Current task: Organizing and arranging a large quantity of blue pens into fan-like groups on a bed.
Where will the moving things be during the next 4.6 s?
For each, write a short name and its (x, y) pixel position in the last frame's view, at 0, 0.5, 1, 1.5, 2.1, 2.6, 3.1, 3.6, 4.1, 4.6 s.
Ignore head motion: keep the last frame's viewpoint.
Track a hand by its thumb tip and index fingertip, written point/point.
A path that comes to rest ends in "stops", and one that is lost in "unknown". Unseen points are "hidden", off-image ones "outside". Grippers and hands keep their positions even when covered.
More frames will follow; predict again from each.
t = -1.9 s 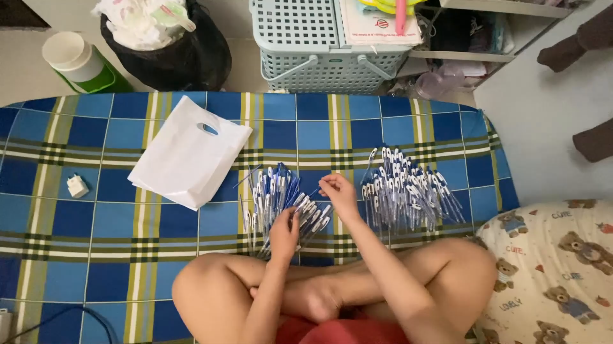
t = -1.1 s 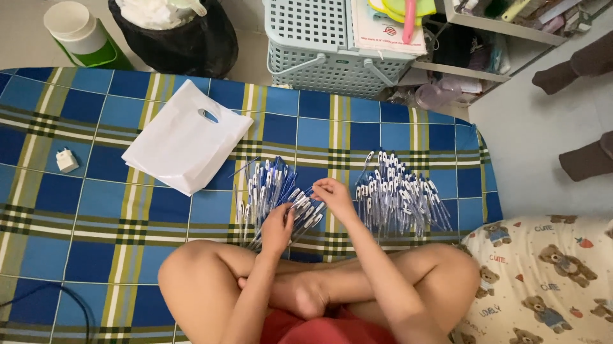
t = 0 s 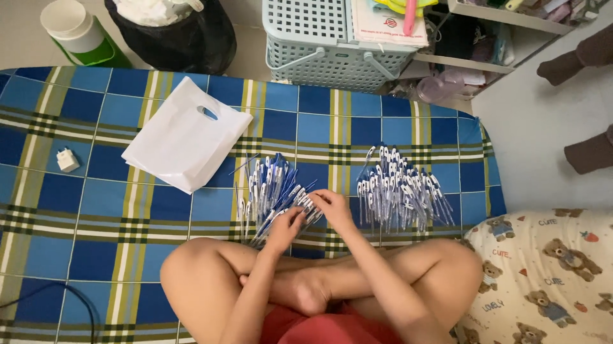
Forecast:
clear pen with white and blue clip: (305, 211) (383, 180) hidden hidden hidden hidden hidden hidden hidden hidden
clear pen with white and blue clip: hidden hidden hidden hidden hidden hidden hidden (264, 203) (217, 201) (216, 204)
left hand: (305, 213)/(309, 210) (299, 213)/(300, 205) (288, 208)/(286, 201) (274, 199)/(272, 195) (270, 200)/(273, 200) (286, 210)/(283, 208) (278, 202)/(276, 203) (267, 199)/(269, 198) (223, 200)/(225, 194) (213, 201)/(217, 195)
right hand: (311, 195)/(310, 196) (373, 181)/(384, 172) (323, 187)/(319, 181) (313, 188)/(312, 188) (317, 191)/(317, 192) (317, 198)/(315, 195) (308, 230)/(310, 227) (304, 225)/(306, 222) (317, 205)/(318, 202) (313, 189)/(309, 186)

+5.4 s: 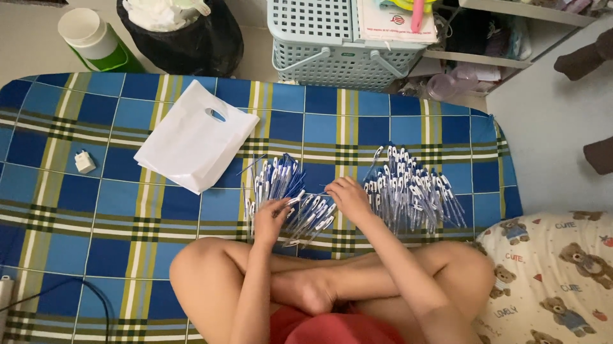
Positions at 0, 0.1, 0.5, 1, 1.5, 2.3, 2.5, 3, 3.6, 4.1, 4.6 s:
clear pen with white and blue clip: (287, 204) (288, 204) (288, 203) (288, 202) (286, 201) (281, 197) (274, 197) (278, 197) (285, 202) (286, 203) (297, 210)
thin blue pen refill: (317, 194) (317, 194) (316, 192) (312, 192) (314, 190) (295, 181) hidden hidden hidden hidden hidden
left hand: (290, 208)/(291, 197) (289, 208)/(291, 197) (288, 207)/(289, 196) (287, 207)/(289, 197) (287, 206)/(288, 196) (281, 199)/(281, 191) (279, 198)/(277, 189) (283, 199)/(280, 191) (289, 205)/(288, 196) (290, 207)/(289, 197) (299, 215)/(301, 205)
right hand: (328, 190)/(326, 192) (329, 189)/(327, 190) (328, 187)/(327, 189) (322, 187)/(319, 189) (327, 185)/(326, 186) (299, 180)/(300, 172) (302, 185)/(300, 187) (304, 185)/(302, 178) (311, 185)/(307, 188) (310, 190)/(307, 192) (311, 205)/(312, 200)

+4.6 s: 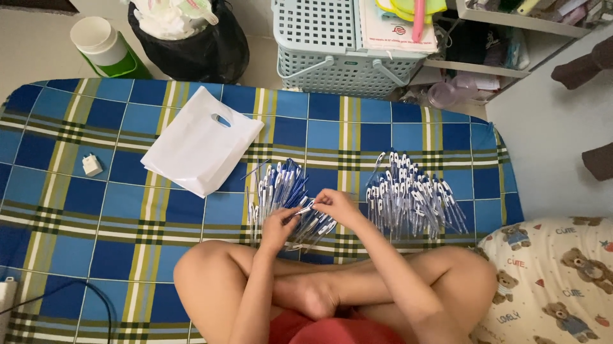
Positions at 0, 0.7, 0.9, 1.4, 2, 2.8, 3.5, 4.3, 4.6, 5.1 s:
clear pen with white and blue clip: (300, 212) (310, 218) (310, 220) (387, 190) hidden hidden hidden hidden hidden hidden
thin blue pen refill: hidden (337, 191) (337, 191) (337, 191) (336, 192) (314, 198) hidden hidden hidden hidden
left hand: (301, 217)/(303, 207) (307, 222)/(312, 214) (308, 225)/(314, 216) (299, 214)/(301, 205) (293, 210)/(293, 206) (291, 208)/(294, 205) (285, 206)/(285, 200) stops
right hand: (314, 207)/(314, 203) (316, 211)/(321, 216) (315, 210)/(319, 218) (376, 184)/(379, 183) (344, 197)/(343, 191) (323, 192)/(323, 194) (300, 194)/(300, 195) (306, 206)/(308, 206) (300, 205)/(303, 204) (310, 189)/(308, 192)

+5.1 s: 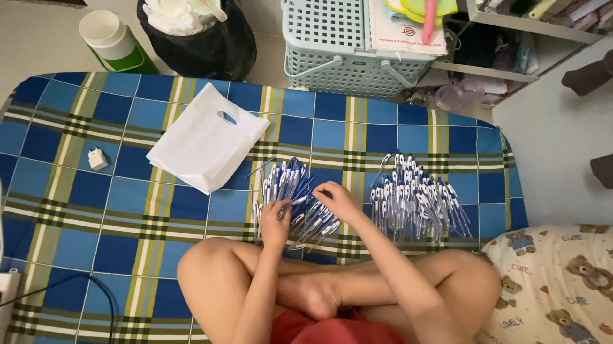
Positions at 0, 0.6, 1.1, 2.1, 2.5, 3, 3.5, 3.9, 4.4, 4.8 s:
clear pen with white and blue clip: (294, 203) (300, 207) (312, 216) (316, 216) (318, 216) (318, 216) (322, 215) stops
left hand: (289, 206)/(292, 200) (297, 210)/(299, 204) (310, 220)/(312, 214) (316, 221)/(317, 213) (317, 221)/(318, 212) (317, 221)/(318, 213) (314, 219)/(322, 218) (314, 216)/(322, 218) (317, 218)/(323, 221) (319, 225)/(322, 219)
right hand: (315, 190)/(312, 192) (312, 198)/(314, 204) (321, 207)/(328, 213) (327, 201)/(322, 202) (329, 201)/(329, 206) (329, 203)/(328, 204) (336, 200)/(331, 203) (333, 202)/(333, 206) (334, 203)/(333, 207) (336, 205)/(336, 212)

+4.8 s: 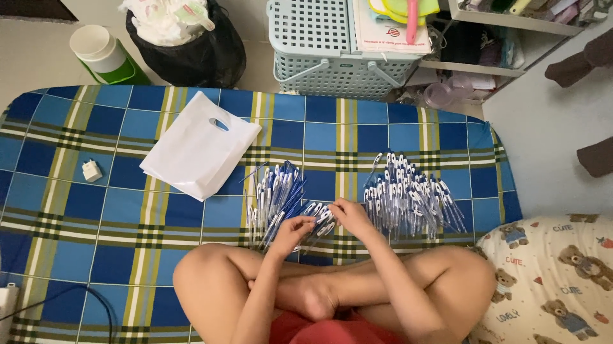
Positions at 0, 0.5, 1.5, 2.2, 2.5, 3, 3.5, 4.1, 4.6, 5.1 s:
clear pen with white and blue clip: (319, 216) (320, 216) (385, 192) hidden hidden hidden hidden hidden hidden hidden
clear pen with white and blue clip: hidden hidden hidden (262, 209) (273, 212) (280, 209) (282, 209) (279, 207) (285, 209) (290, 210)
left hand: (314, 226)/(317, 221) (312, 219)/(319, 218) (270, 208)/(265, 202) (266, 209)/(264, 204) (277, 212)/(275, 206) (278, 211)/(278, 207) (282, 210)/(282, 207) (280, 210)/(278, 206) (284, 212)/(284, 207) (288, 214)/(288, 208)
right hand: (330, 206)/(331, 213) (333, 201)/(331, 206) (376, 189)/(386, 182) (304, 198)/(306, 201) (314, 193)/(313, 193) (317, 185)/(316, 187) (301, 195)/(302, 196) (304, 209)/(306, 208) (306, 192)/(305, 196) (306, 201)/(303, 197)

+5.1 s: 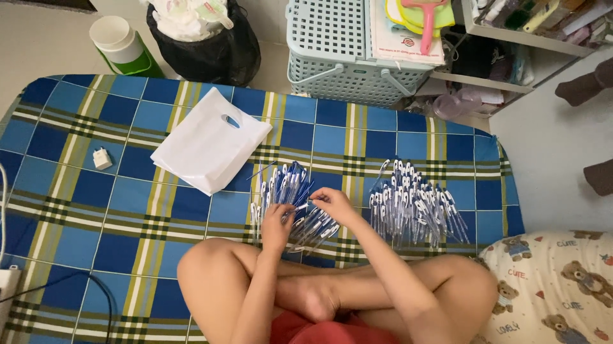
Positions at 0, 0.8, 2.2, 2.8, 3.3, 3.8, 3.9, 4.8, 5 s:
clear pen with white and blue clip: hidden hidden (284, 219) (286, 208) (289, 209) (291, 209) (291, 209) (283, 205) (285, 207)
left hand: (294, 213)/(295, 207) (303, 216)/(304, 211) (290, 223)/(287, 220) (287, 213)/(289, 205) (289, 211)/(292, 207) (293, 214)/(294, 208) (292, 213)/(293, 207) (286, 206)/(285, 201) (287, 208)/(285, 201)
right hand: (313, 201)/(310, 197) (311, 206)/(312, 203) (304, 197)/(303, 194) (319, 192)/(318, 191) (321, 192)/(321, 192) (301, 201)/(302, 203) (299, 198)/(299, 194) (307, 213)/(304, 209) (306, 213)/(304, 208)

